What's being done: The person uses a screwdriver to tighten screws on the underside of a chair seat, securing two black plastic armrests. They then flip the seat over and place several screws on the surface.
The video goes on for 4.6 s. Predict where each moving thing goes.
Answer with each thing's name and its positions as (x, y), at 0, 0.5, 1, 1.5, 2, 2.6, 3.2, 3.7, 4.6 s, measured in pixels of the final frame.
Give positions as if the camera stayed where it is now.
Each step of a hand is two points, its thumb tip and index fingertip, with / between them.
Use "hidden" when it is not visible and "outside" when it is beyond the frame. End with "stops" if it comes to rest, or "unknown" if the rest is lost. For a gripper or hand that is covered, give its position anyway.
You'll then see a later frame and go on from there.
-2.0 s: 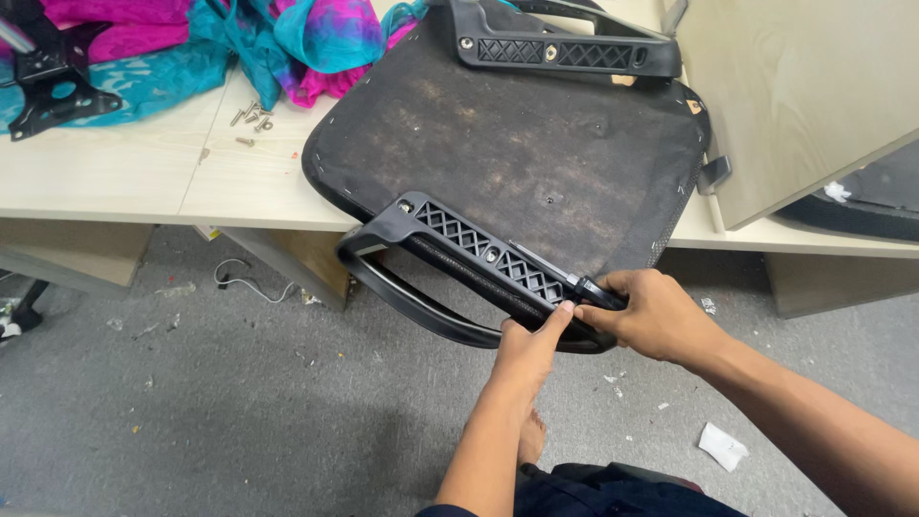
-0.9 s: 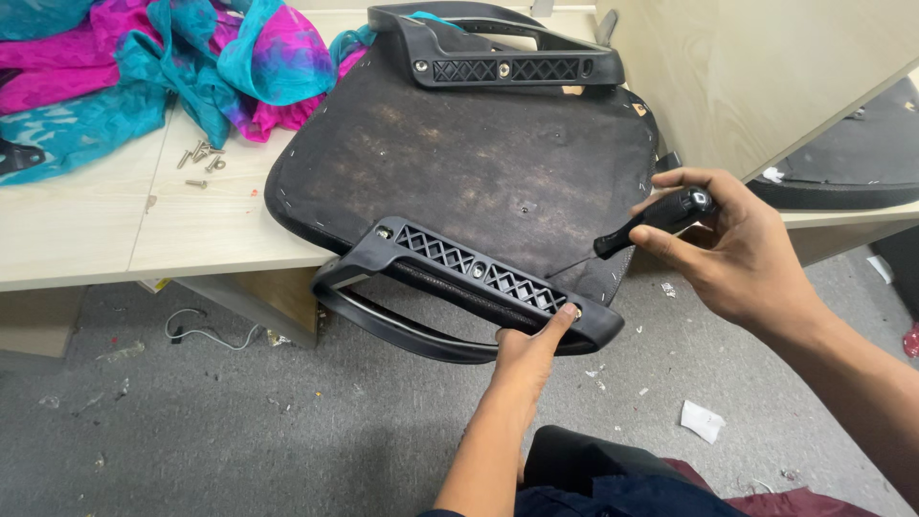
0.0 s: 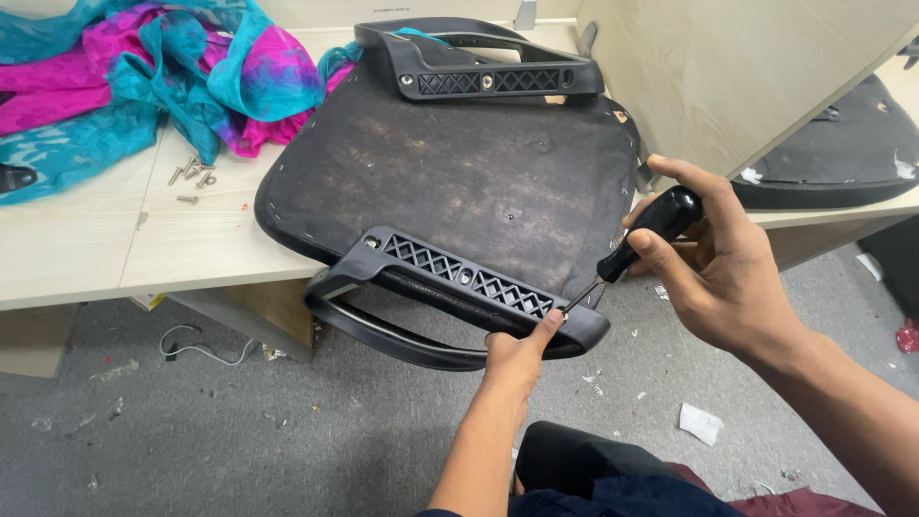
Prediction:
black-handled screwdriver: (629, 253) (617, 259) (614, 262) (615, 262) (607, 262) (599, 260) (601, 258) (599, 257) (606, 270)
left hand: (558, 312)/(519, 331) (559, 315)/(522, 335) (559, 324)/(551, 340) (557, 322)/(551, 339) (552, 320)/(538, 339) (555, 321)/(547, 339) (554, 322)/(551, 339) (556, 324)/(551, 341) (543, 323)/(534, 341)
right hand: (636, 244)/(653, 167) (635, 254)/(634, 175) (642, 247)/(622, 192) (640, 259)/(614, 197) (621, 257)/(595, 213) (615, 256)/(597, 206) (615, 258)/(601, 198) (625, 259)/(602, 200) (623, 261)/(597, 206)

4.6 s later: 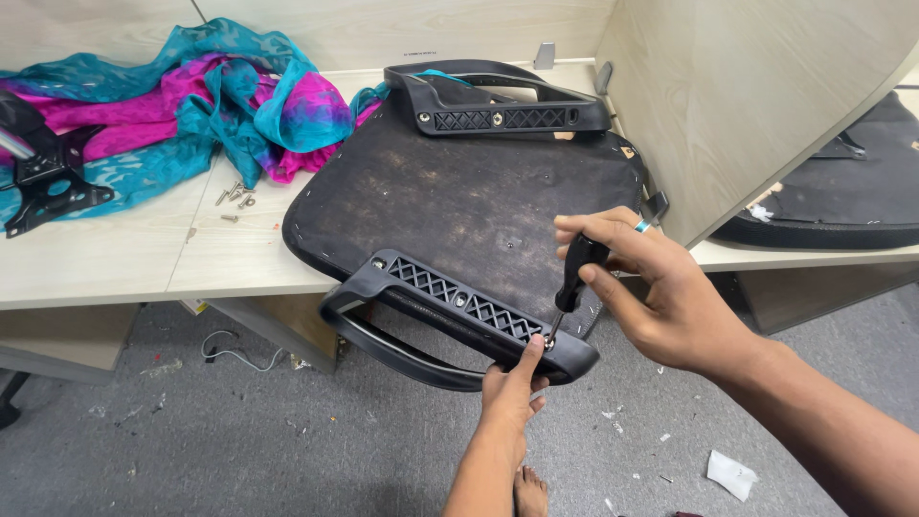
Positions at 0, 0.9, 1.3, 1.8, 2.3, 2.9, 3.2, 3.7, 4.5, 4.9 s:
black-handled screwdriver: (572, 286) (585, 287) (576, 293) (573, 291) (574, 288) (574, 296) (574, 297) (580, 300) (598, 311) (592, 315)
left hand: (541, 340)/(536, 358) (540, 341)/(538, 360) (539, 341)/(539, 362) (526, 333)/(503, 352) (519, 341)/(500, 309) (557, 352)/(544, 340) (557, 353)/(550, 336) (557, 364)/(545, 333) (561, 373)/(546, 340) (569, 375)/(537, 322)
right hand: (588, 278)/(563, 228) (607, 280)/(574, 223) (591, 284)/(559, 237) (571, 284)/(552, 236) (578, 277)/(556, 230) (590, 290)/(556, 243) (587, 282)/(550, 230) (589, 288)/(557, 225) (607, 291)/(577, 222) (594, 299)/(563, 239)

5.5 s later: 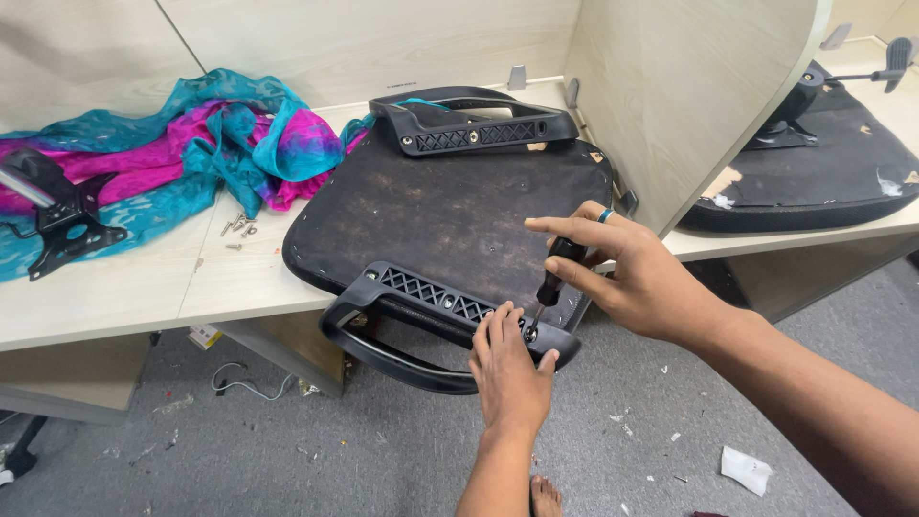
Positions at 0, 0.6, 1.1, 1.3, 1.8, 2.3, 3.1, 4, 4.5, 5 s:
left hand: (556, 358)/(515, 311) (557, 375)/(517, 313) (553, 371)/(520, 311) (549, 369)/(521, 312) (550, 369)/(519, 313) (542, 375)/(522, 309) (536, 379)/(522, 315) (543, 376)/(523, 312) (541, 374)/(523, 310) (540, 363)/(524, 321)
right hand: (557, 273)/(533, 226) (561, 266)/(530, 203) (564, 279)/(533, 221) (573, 268)/(549, 204) (588, 272)/(562, 198) (576, 271)/(572, 240) (547, 276)/(534, 244) (564, 267)/(538, 238) (552, 279)/(534, 204) (554, 274)/(528, 209)

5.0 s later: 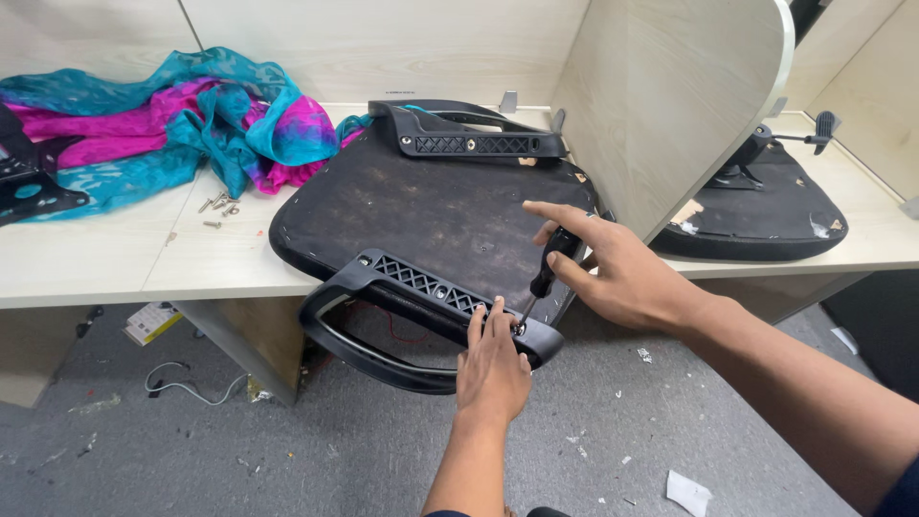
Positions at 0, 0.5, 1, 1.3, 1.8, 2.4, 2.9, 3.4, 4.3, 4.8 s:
black-handled screwdriver: (546, 277) (547, 275) (551, 280) (553, 279) (555, 280) (561, 283) (565, 279) (557, 281) (552, 282) (560, 279)
right hand: (553, 265)/(531, 207) (548, 255)/(540, 235) (547, 264)/(553, 258) (554, 265)/(557, 253) (560, 262)/(568, 253) (570, 273)/(585, 264) (557, 265)/(564, 231) (566, 270)/(574, 256) (555, 272)/(570, 262) (563, 267)/(562, 238)

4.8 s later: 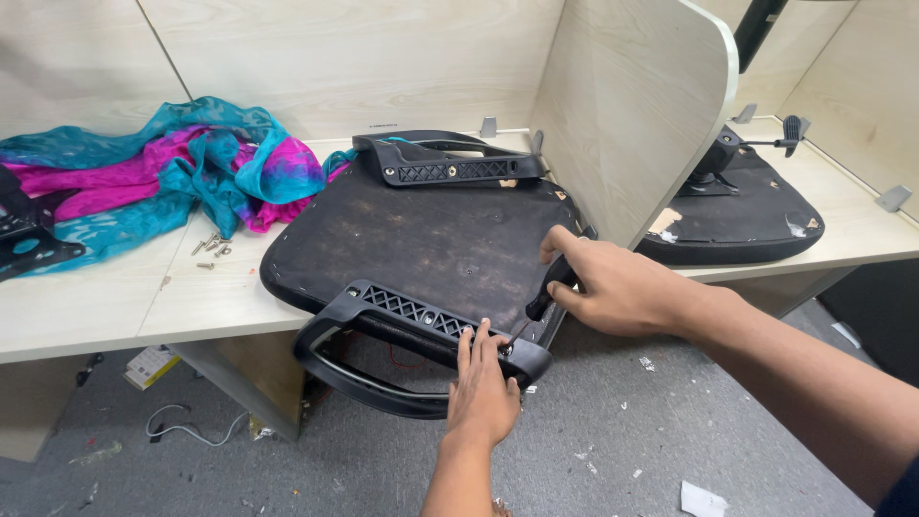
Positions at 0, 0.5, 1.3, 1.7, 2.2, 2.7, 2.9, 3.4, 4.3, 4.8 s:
left hand: (513, 386)/(505, 342) (514, 389)/(507, 341) (503, 389)/(497, 331) (499, 392)/(491, 328) (501, 391)/(502, 343) stops
right hand: (544, 287)/(543, 258) (547, 294)/(551, 276) (548, 295)/(563, 280) (542, 287)/(552, 274) (538, 287)/(554, 269) (535, 289)/(536, 259) (534, 291)/(544, 274) (531, 289)/(549, 273) (534, 285)/(539, 255) (540, 288)/(545, 264)

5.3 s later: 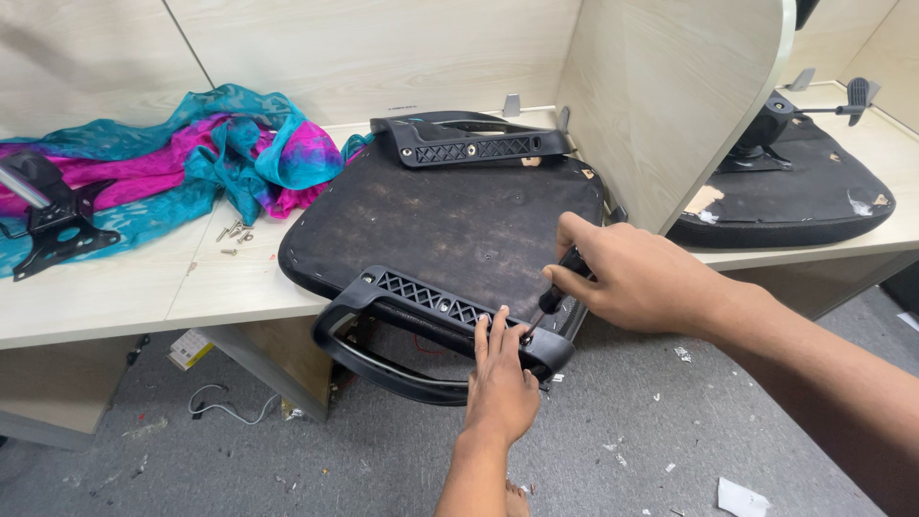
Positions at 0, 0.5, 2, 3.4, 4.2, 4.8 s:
right hand: (554, 279)/(575, 258) (556, 272)/(573, 243) (560, 276)/(579, 255) (556, 277)/(572, 250) (553, 268)/(555, 242) (554, 263)/(558, 222)

